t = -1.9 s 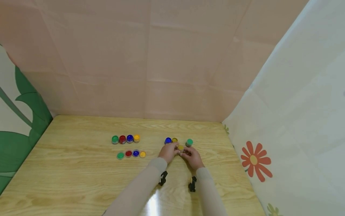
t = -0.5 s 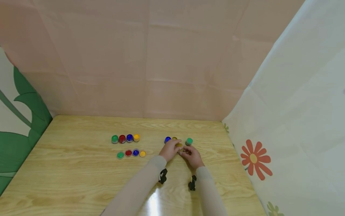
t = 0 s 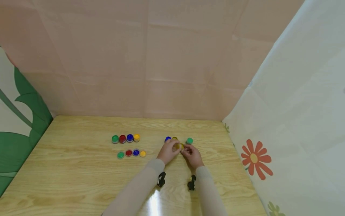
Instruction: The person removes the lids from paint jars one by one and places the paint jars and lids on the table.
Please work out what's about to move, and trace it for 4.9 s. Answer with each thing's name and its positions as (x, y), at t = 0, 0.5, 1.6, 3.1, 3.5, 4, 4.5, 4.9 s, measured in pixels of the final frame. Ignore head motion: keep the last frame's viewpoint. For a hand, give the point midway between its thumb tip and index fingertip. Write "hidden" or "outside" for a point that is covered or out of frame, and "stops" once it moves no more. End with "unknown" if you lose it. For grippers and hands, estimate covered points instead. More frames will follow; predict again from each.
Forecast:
yellow jar lid: (177, 146) (177, 150) (180, 154) hidden hidden hidden hidden hidden
green paint jar: (189, 142) (189, 142) (189, 142) (189, 142) (189, 142) (190, 143) (191, 147) (189, 151)
green jar lid: (190, 140) (190, 140) (190, 140) (190, 140) (190, 140) (190, 141) (191, 145) (189, 149)
left hand: (189, 146) (189, 151) (187, 153) (190, 151) (198, 149) (199, 146) (198, 147) (196, 150)
right hand: (191, 148) (192, 148) (192, 146) (194, 146) (206, 145) (202, 143) (200, 145) (197, 150)

